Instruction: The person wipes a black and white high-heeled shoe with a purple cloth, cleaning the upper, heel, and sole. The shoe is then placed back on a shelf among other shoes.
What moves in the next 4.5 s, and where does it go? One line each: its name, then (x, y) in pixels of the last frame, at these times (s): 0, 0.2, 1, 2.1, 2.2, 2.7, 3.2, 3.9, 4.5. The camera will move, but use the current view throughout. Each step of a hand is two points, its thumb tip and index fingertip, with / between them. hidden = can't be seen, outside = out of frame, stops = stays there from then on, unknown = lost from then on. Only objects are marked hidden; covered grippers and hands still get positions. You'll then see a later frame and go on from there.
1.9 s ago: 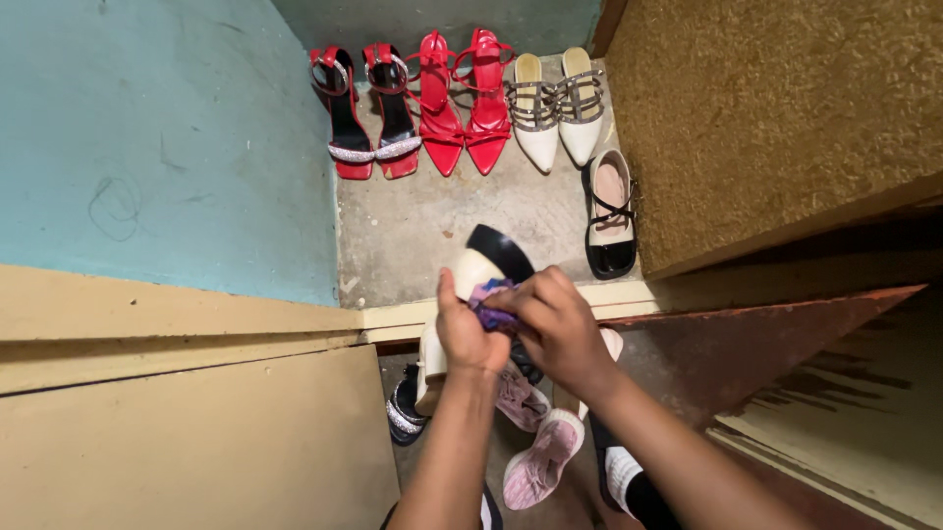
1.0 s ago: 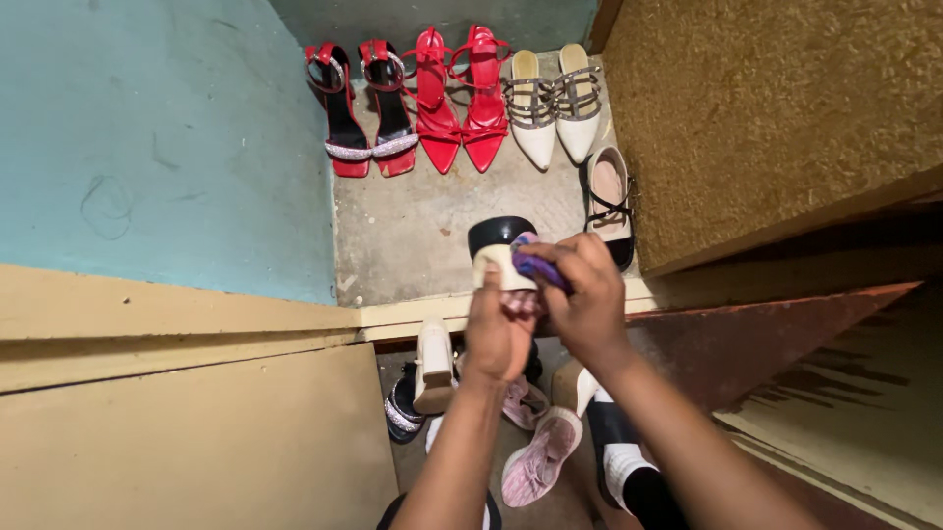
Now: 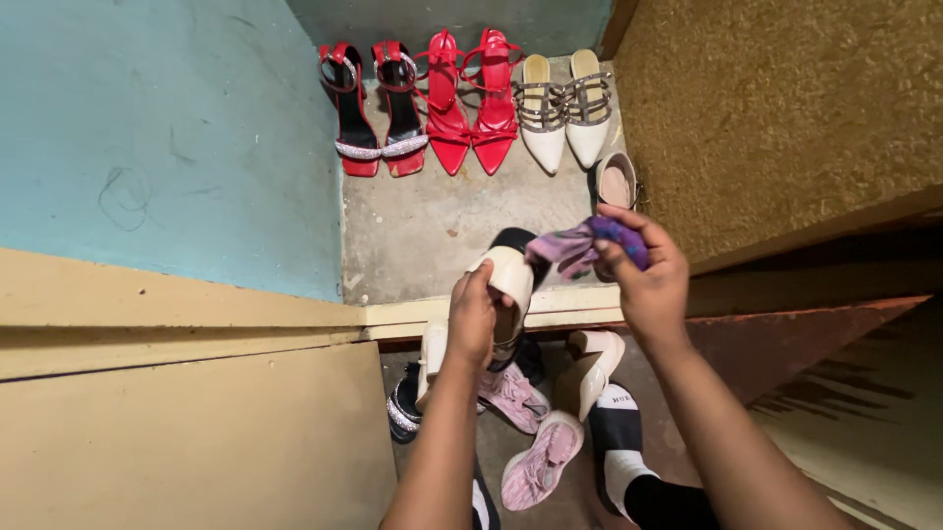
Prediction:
black and white strapped shoe: (510, 280) (513, 276) (492, 264) (519, 296) (521, 334) (516, 316) (509, 316) (483, 302) (490, 314)
purple patterned cloth: (592, 244) (594, 244) (542, 289) (572, 255) (525, 295) (540, 296) (533, 288) (558, 263) (539, 294)
left hand: (487, 258)/(510, 266) (475, 258)/(502, 249) (463, 256)/(492, 252) (478, 257)/(508, 265) (487, 254)/(513, 283) (473, 263)/(493, 306) (466, 260)/(486, 298) (420, 263)/(441, 300) (437, 261)/(463, 295)
right hand: (600, 243)/(604, 212) (603, 245)/(608, 220) (549, 294)/(554, 257) (577, 270)/(572, 241) (531, 317)/(521, 291) (553, 304)/(536, 278) (555, 299)/(535, 273) (581, 279)/(563, 253) (545, 304)/(534, 277)

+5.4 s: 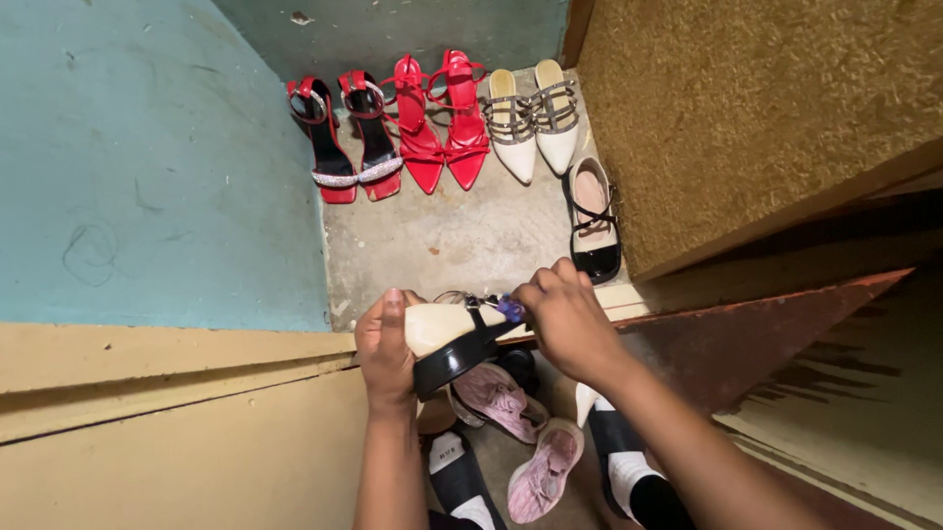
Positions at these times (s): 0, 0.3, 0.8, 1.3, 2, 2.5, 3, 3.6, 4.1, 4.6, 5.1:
black and white strapped shoe: (454, 336) (472, 336) (501, 323) (534, 266) (434, 240) (420, 259) (458, 261) (459, 285) (472, 288) (461, 295) (472, 298)
purple patterned cloth: (510, 309) (513, 314) (568, 269) (586, 269) (517, 295) (535, 268) (536, 270) (508, 282) (537, 276) (545, 288) (559, 276)
left hand: (392, 294)/(419, 325) (430, 293)/(450, 323) (525, 328)/(493, 317) (564, 335)/(564, 315) (389, 290)/(427, 239) (336, 310)/(413, 238) (441, 282)/(465, 251) (513, 297)/(495, 269) (507, 305)/(498, 274) (522, 307)/(496, 275) (515, 295)/(502, 275)
right hand: (533, 312)/(517, 301) (521, 324)/(502, 304) (570, 256)/(566, 255) (570, 279)/(580, 273) (492, 301)/(500, 290) (547, 265)/(542, 241) (560, 262)/(562, 247) (552, 266)/(548, 267) (591, 251)/(586, 256) (567, 242)/(551, 249) (597, 230)/(608, 208)

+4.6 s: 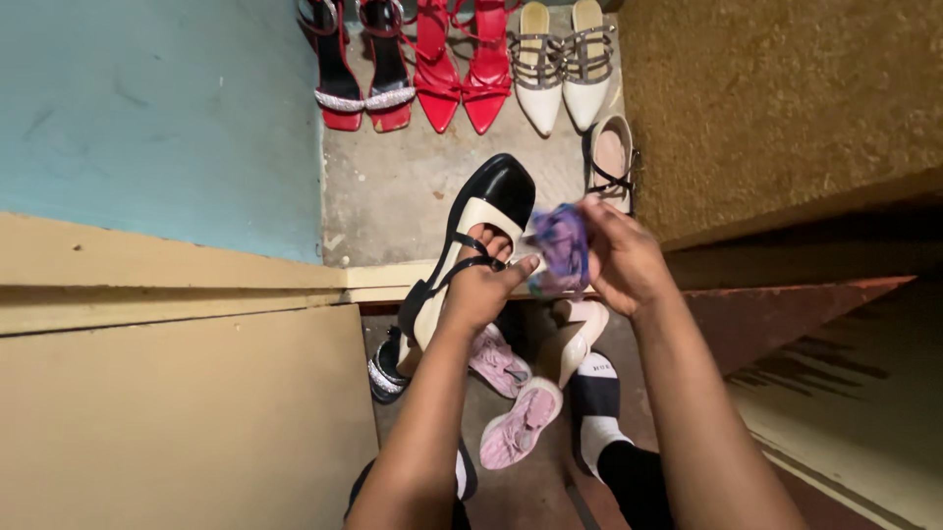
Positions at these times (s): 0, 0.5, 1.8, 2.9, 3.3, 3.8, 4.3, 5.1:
purple patterned cloth: (560, 247) (578, 236) (569, 214) (594, 226) (562, 233) (536, 246) (539, 243) (547, 249)
left hand: (532, 265)/(509, 227) (526, 251)/(515, 227) (504, 239)/(477, 219) (545, 255)/(511, 230) (547, 263)/(513, 217) (530, 249)/(499, 218) (517, 239)/(491, 217) (527, 242)/(496, 221)
right hand: (594, 200)/(575, 205) (628, 191)/(644, 168) (586, 225)/(577, 204) (628, 191)/(610, 181) (590, 207)/(562, 187) (545, 257)/(543, 251) (576, 238)/(602, 224) (551, 246)/(551, 237)

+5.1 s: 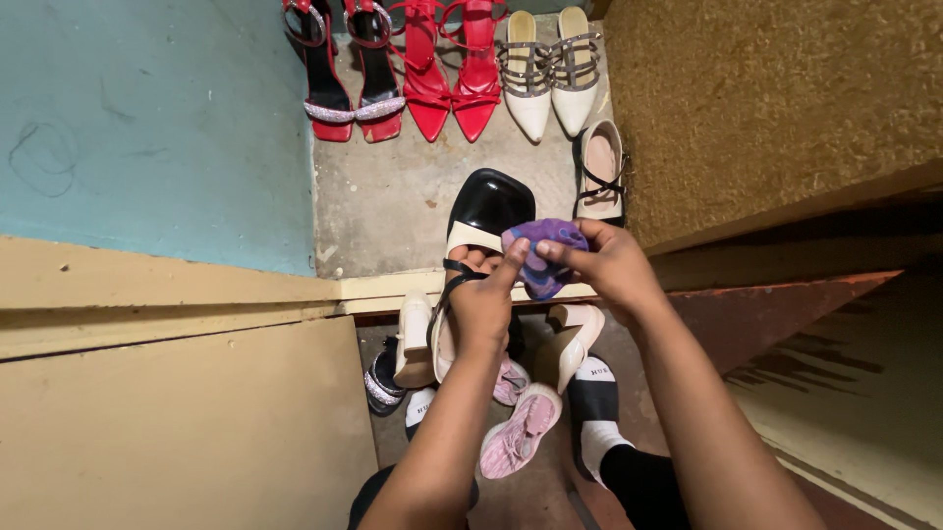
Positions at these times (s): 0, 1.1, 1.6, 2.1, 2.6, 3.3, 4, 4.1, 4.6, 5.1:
black and white strapped shoe: (474, 247) (488, 249) (476, 248) (519, 235) (487, 227) (486, 296) (468, 296) (468, 293) (491, 269) (485, 239)
purple patterned cloth: (544, 253) (547, 234) (531, 258) (595, 205) (549, 226) (564, 214) (553, 217) (518, 242) (529, 234) (514, 237)
left hand: (524, 247)/(493, 226) (523, 246)/(508, 230) (500, 236)/(494, 229) (462, 233)/(523, 216) (405, 245)/(488, 185) (576, 308)/(573, 261) (553, 306)/(546, 263) (550, 305)/(546, 256) (558, 296)/(563, 262) (513, 294)/(503, 230)
right hand: (548, 251)/(547, 241) (554, 227)/(558, 221) (543, 258)/(541, 257) (593, 216)/(618, 176) (549, 230)/(564, 209) (584, 230)/(575, 200) (579, 237)/(561, 207) (541, 258)/(521, 243) (542, 256)/(533, 237) (543, 260)/(523, 235)

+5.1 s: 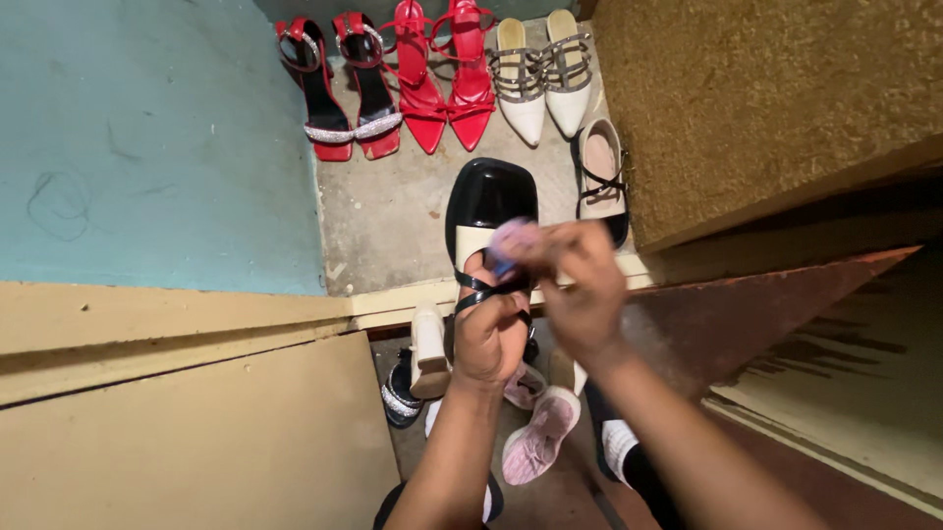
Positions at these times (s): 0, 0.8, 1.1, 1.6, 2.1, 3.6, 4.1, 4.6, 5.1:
black and white strapped shoe: (483, 250) (490, 279) (469, 308) (458, 293) (462, 309) (477, 305) (469, 313) (488, 282) (453, 251)
purple patterned cloth: (511, 247) (505, 251) (528, 249) (476, 321) (506, 287) (566, 221) (546, 236) (585, 207) (503, 281)
left hand: (515, 303)/(500, 240) (543, 303)/(532, 273) (529, 312)/(535, 288) (519, 306)/(523, 285) (539, 328)/(543, 308) (540, 315)/(539, 278) (536, 320)/(531, 286) (535, 298)/(532, 278) (405, 252)/(444, 228)
right hand: (542, 267)/(519, 244) (520, 266)/(512, 244) (543, 255)/(530, 235) (503, 336)/(485, 316) (529, 285)/(507, 270) (587, 227)/(568, 205) (570, 236)/(549, 217) (593, 219)/(599, 198) (510, 290)/(512, 271)

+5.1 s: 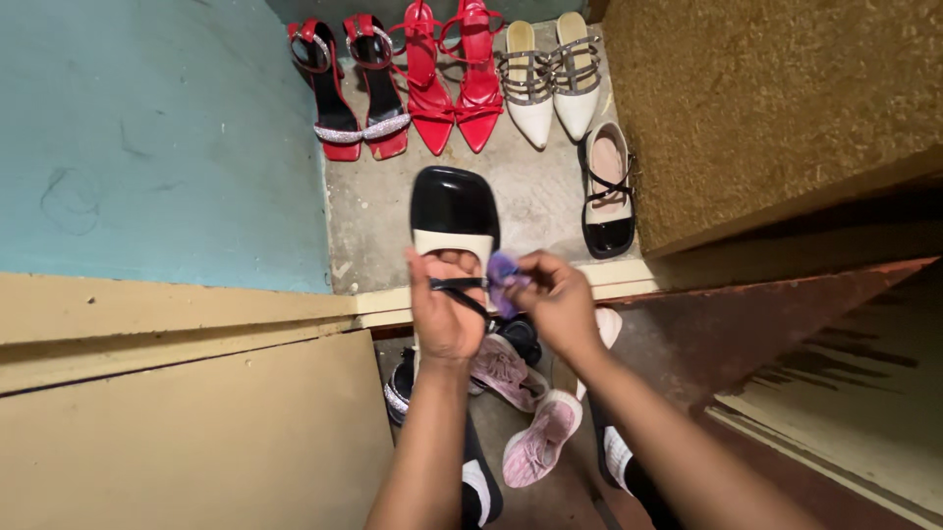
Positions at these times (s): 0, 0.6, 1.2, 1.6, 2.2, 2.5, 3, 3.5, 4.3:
black and white strapped shoe: (452, 250) (485, 248) (493, 276) (470, 252) (471, 250) (482, 288) (509, 277) (474, 249) (459, 313)
purple patterned cloth: (504, 281) (541, 238) (506, 246) (515, 249) (560, 229) (536, 230) (575, 202) (535, 250) (528, 241)
left hand: (404, 250)/(443, 228) (413, 245)/(475, 239) (471, 258)/(536, 232) (410, 259)/(491, 239) (419, 259)/(492, 233) (500, 274)/(534, 256) (501, 278)/(547, 255) (412, 263)/(481, 233) (529, 302)/(533, 268)
right hand: (511, 290)/(512, 272) (546, 244)/(556, 230) (519, 262)/(518, 234) (527, 265)/(531, 244) (559, 240)/(575, 214) (546, 247)/(547, 215) (579, 226)/(591, 196) (529, 258)/(539, 252) (551, 250)/(534, 227)

